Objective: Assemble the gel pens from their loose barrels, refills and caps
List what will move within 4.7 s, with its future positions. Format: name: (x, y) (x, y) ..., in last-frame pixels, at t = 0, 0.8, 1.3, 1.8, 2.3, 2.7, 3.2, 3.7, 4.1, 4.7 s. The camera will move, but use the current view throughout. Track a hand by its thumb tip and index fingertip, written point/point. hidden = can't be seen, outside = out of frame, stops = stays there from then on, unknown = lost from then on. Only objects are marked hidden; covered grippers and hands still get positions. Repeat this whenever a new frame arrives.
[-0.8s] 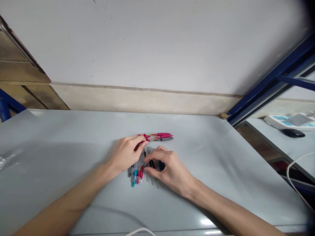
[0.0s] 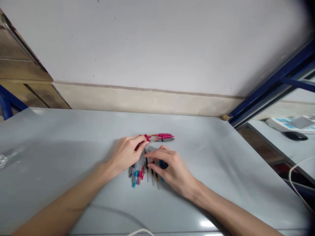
blue pen cap: hidden (177, 168) (176, 167) (175, 166) (176, 146) (169, 147) (163, 142) (163, 143) (161, 146) (159, 146)
left hand: (146, 142)/(145, 147) (149, 144)/(149, 148) (154, 151)/(152, 154) (147, 143)/(150, 145) (148, 145)/(148, 148) (148, 145)/(149, 149) (150, 147)/(154, 149) (150, 148)/(154, 149) (151, 148)/(154, 149) (153, 149)/(156, 145)
right hand: (149, 164)/(144, 160) (162, 144)/(160, 144) (155, 150)/(157, 154) (175, 163)/(170, 151) (179, 161)/(167, 137) (172, 147)/(164, 145) (170, 140)/(168, 140) (169, 141)/(173, 143) (167, 143)/(170, 144) (165, 146)/(164, 146)

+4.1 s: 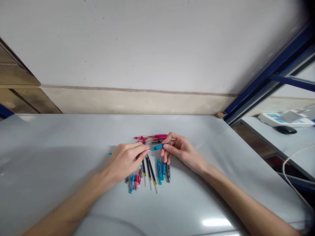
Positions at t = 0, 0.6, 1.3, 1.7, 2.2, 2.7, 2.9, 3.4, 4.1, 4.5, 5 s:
clear pen barrel with blue tip: (125, 152) (129, 152) (142, 147) (141, 150) (142, 151) (143, 149) (145, 144) stops
blue pen cap: (157, 147) (155, 148) (161, 145) (159, 147) (159, 146) (161, 146) (163, 142) (167, 142) (166, 142) (166, 142) (166, 145)
left hand: (148, 150)/(150, 151) (149, 152)/(152, 147) (143, 150)/(157, 138) (148, 151)/(157, 141) (149, 150)/(154, 145) (148, 148)/(149, 147) (147, 146)/(147, 146) (144, 145)/(144, 145) (144, 145)/(143, 145) (141, 145)/(143, 144) (139, 146)/(142, 145)
right hand: (163, 145)/(166, 146) (162, 148)/(161, 148) (164, 146)/(158, 145) (161, 147)/(158, 145) (163, 143)/(160, 147) (165, 138)/(167, 152) (166, 137)/(168, 145) (169, 134)/(178, 150) (169, 136)/(174, 149) (170, 142)/(167, 141) (171, 146)/(168, 144)

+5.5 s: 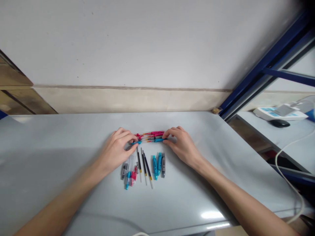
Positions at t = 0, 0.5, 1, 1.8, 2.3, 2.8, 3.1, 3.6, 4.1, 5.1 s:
clear pen barrel with black tip: (125, 168) (125, 168) (125, 168) (122, 162) (121, 161) (123, 147) (123, 143) (131, 145) (131, 146) (125, 142)
black ink refill: (148, 169) (148, 169) (148, 169) (151, 168) (149, 160) (168, 152) (159, 148) (152, 135) (149, 137) hidden
left hand: (136, 143)/(137, 143) (133, 141)/(136, 142) (124, 151)/(119, 154) (127, 145)/(121, 153) (129, 144)/(123, 151) (125, 144)/(120, 149) (122, 143)/(121, 144) (136, 145)/(138, 143) (135, 145)/(138, 142) (134, 137)/(133, 142)
right hand: (167, 140)/(164, 141) (165, 140)/(162, 135) (146, 159)/(149, 163) (144, 150)/(149, 155) (147, 146)/(155, 151) (156, 136)/(159, 145) (159, 130)/(162, 138) (163, 126)/(163, 130) (161, 127)/(163, 132) (140, 158)/(142, 156)

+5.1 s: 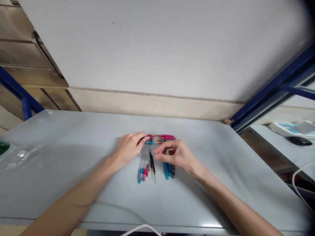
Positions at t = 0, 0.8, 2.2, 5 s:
left hand: (148, 138)/(146, 142) (151, 144)/(150, 150) (151, 144)/(149, 149) (154, 146)/(154, 150)
right hand: (154, 156)/(155, 155) (153, 168)/(149, 165) (152, 158)/(150, 162) unknown

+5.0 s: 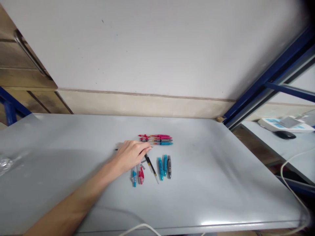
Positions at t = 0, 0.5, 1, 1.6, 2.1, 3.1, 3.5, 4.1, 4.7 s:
clear pen barrel with black tip: (133, 148) (133, 148) (133, 148) (132, 148) (133, 148) (133, 146) (133, 145) (145, 142) (146, 147)
smoky grey pen cap: (169, 167) (169, 167) (169, 167) (174, 157) (175, 137) (158, 142) (157, 143) (161, 142) (158, 146)
left hand: (149, 147)/(149, 151) (149, 147)/(148, 150) (149, 147)/(150, 150) (148, 147)/(148, 149) (148, 147)/(151, 147) (148, 145)/(150, 148) (147, 144)/(150, 142) (145, 143)/(152, 138) (150, 148)/(152, 147)

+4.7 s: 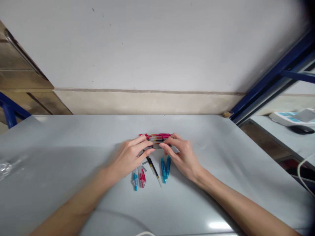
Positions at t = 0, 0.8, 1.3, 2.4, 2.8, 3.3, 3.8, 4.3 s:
clear pen barrel with black tip: (147, 148) (147, 144) (146, 146) (146, 142) (146, 142) (147, 143) (149, 145) (149, 146)
smoky grey pen cap: (160, 146) (162, 144) (161, 145) (162, 140) (161, 141) (162, 142) (168, 145) (169, 146)
left hand: (152, 149)/(153, 147) (150, 146)/(152, 145) (149, 145)/(153, 144) (148, 143)/(149, 142) (147, 143)/(148, 142) (149, 144)/(149, 143) (148, 146)/(152, 144) (146, 145)/(154, 142)
right hand: (161, 144)/(161, 151) (160, 143)/(157, 143) (161, 141)/(161, 152) (166, 136)/(166, 144) (164, 138)/(164, 145) (165, 140)/(165, 146) (173, 144)/(173, 145) (173, 146)/(174, 147)

